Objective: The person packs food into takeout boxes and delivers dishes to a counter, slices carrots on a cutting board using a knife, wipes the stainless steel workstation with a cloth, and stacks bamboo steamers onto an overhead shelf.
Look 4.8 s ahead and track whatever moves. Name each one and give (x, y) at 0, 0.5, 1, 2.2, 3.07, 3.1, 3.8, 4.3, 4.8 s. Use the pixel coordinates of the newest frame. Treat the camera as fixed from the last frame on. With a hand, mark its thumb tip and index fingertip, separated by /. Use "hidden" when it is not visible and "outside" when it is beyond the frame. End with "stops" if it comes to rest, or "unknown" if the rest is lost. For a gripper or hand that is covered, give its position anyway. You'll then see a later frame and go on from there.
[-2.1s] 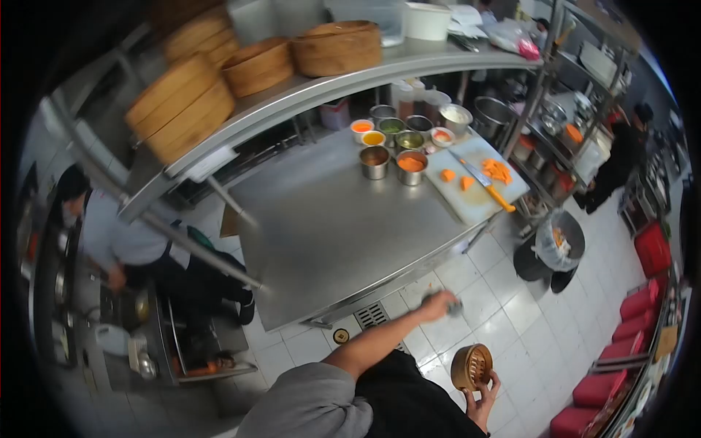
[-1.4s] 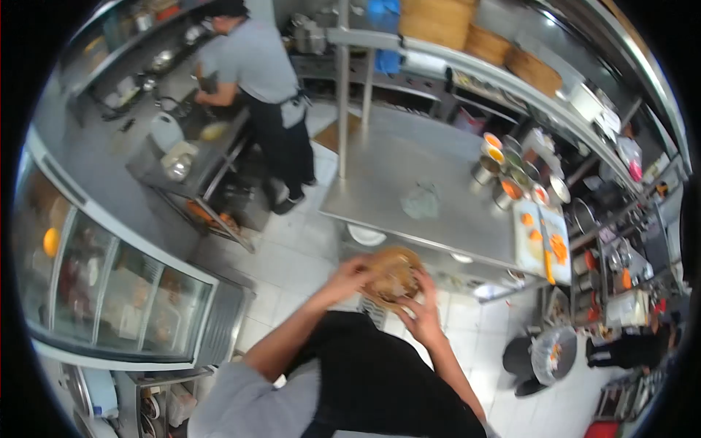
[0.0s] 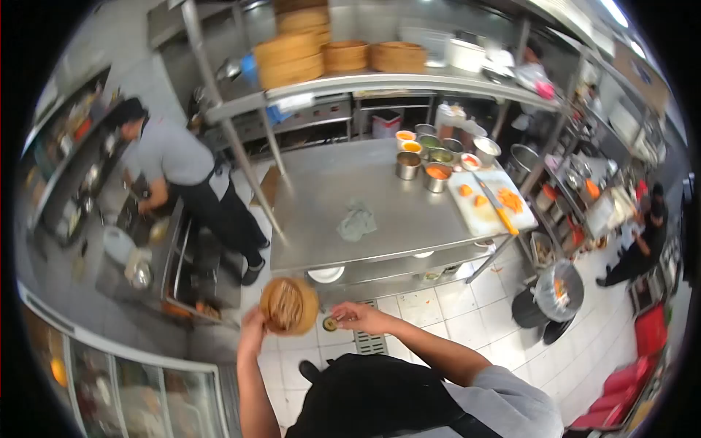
small bamboo steamer basket: (289, 306) (274, 19) (282, 26) (265, 29) (281, 31) (281, 31) (281, 31) (281, 31) hidden
darker bamboo steamer basket: (396, 57) (396, 57) (396, 57) (337, 34) (327, 30) stops
orange-handled chef's knife: (495, 204) (495, 204) (495, 204) (495, 204) (495, 204) (495, 204) (495, 196) (514, 215) (505, 220)
left hand: (263, 312)/(268, 309) (243, 12)/(250, 24) (293, 16)/(271, 15) (260, 50)/(254, 22) (364, 203)/(362, 187) (367, 211)/(364, 196) (484, 200)/(486, 189) (491, 204)/(484, 198) (484, 207)/(486, 198)
right hand: (346, 326)/(340, 313) (465, 354)/(465, 351) (429, 332)/(428, 327) (339, 28)/(346, 20) (452, 82)/(448, 74) (467, 102)/(462, 95) (503, 216)/(504, 207) (521, 228)/(522, 227) (511, 236)/(513, 235)

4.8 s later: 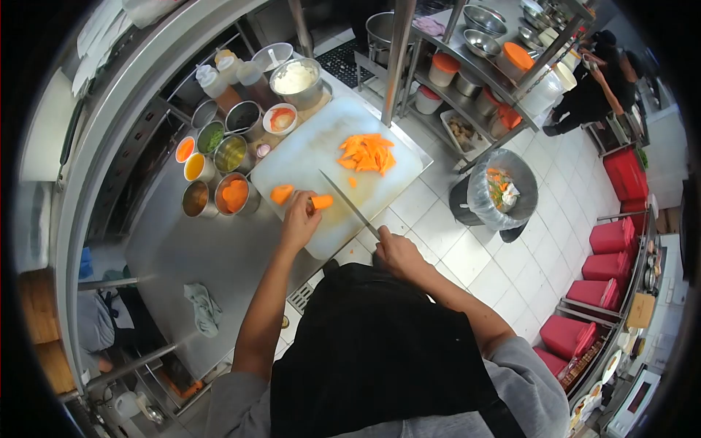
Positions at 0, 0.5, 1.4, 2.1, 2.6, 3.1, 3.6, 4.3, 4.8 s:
orange-handled chef's knife: (361, 217) (355, 235) (369, 239) (390, 231) (362, 201) (383, 203) (369, 214) (367, 226) (362, 223)
carrot chunk: (321, 201) (323, 202) (325, 199) (363, 222) (348, 214) (347, 200) (336, 194) stops
left hand: (318, 213)/(315, 196) (318, 212)/(315, 199) (316, 208)/(320, 195) (355, 214)/(349, 194) (342, 233)/(340, 211) (346, 209)/(348, 191) (334, 202)/(330, 189) stops
right hand: (379, 247)/(384, 237) (378, 274)/(384, 263) (387, 275)/(394, 267) (400, 263)/(402, 259) (369, 224)/(364, 220) (390, 226)/(391, 227) (377, 239)/(378, 212) (380, 243)/(379, 217) (374, 242)/(377, 217)

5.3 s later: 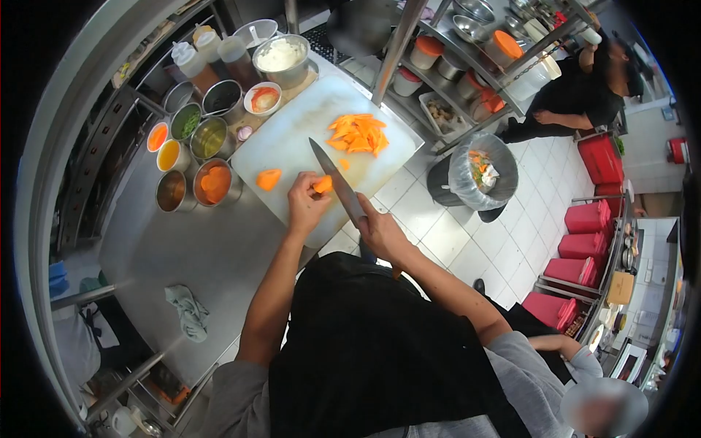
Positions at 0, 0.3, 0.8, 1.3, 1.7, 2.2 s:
orange-handled chef's knife: (357, 204) (354, 201) (373, 202) (366, 218) (366, 217) (353, 206)

